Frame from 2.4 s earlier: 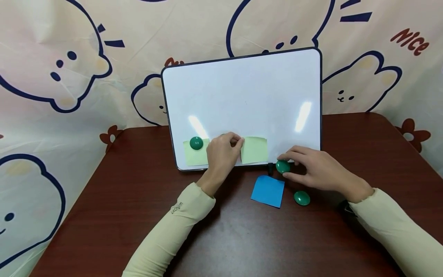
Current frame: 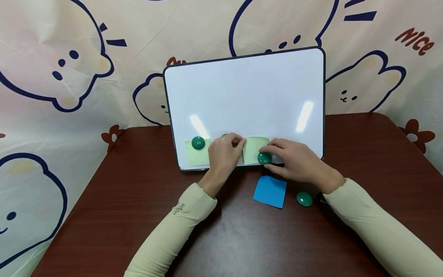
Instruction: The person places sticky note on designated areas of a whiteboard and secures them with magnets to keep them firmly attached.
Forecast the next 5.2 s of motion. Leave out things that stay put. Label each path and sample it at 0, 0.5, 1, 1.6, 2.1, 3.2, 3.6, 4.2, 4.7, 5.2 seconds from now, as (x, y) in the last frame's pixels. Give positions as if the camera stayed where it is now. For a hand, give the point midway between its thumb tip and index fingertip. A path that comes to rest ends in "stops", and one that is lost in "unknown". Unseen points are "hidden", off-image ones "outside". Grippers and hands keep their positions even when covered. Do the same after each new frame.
round green magnet: (264, 158) (261, 156) (258, 152) (259, 146) (257, 144) (256, 140) stops
left hand: (240, 140) (240, 140) (240, 140) (240, 140) (240, 140) (240, 140) (241, 140) (243, 150) (253, 175) (254, 176)
right hand: (259, 161) (255, 158) (252, 153) (252, 148) (251, 146) (250, 142) (250, 143) (264, 155) (279, 179) (285, 194)

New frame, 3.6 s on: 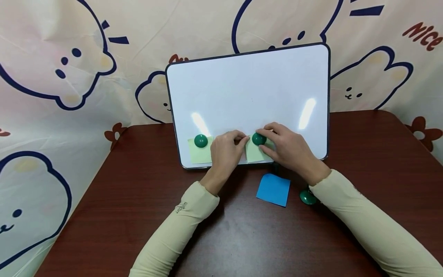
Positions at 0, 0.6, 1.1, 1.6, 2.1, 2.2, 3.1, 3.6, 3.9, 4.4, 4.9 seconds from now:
blue sticky note: (273, 189) (273, 189) (273, 189) (273, 189) (273, 190) (274, 190) (275, 191) (278, 180) (278, 178) (281, 172) (286, 167)
left hand: (243, 138) (246, 148) (256, 173) (257, 174) (259, 175) (260, 175) (263, 176) (263, 167) (263, 164) (265, 161) (271, 156)
right hand: (253, 141) (267, 153) (282, 178) (288, 193) (289, 195) (291, 196) (298, 201) (301, 201) (299, 198) stops

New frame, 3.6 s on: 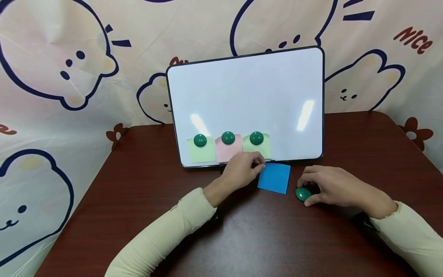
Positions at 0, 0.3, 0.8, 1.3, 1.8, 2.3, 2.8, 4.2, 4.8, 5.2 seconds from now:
blue sticky note: (274, 178) (274, 176) (277, 170) (282, 165) (284, 155) (286, 148) (286, 146) stops
round green magnet: (303, 194) (301, 192) (299, 191) (299, 191) (299, 191) (299, 191) (299, 191) (297, 186) (295, 177) (293, 170)
left hand: (260, 165) (260, 163) (262, 160) (268, 154) (269, 146) (270, 140) (270, 137) stops
right hand: (296, 198) (295, 196) (293, 194) (293, 194) (293, 194) (292, 194) (292, 194) (291, 189) (289, 179) (288, 173)

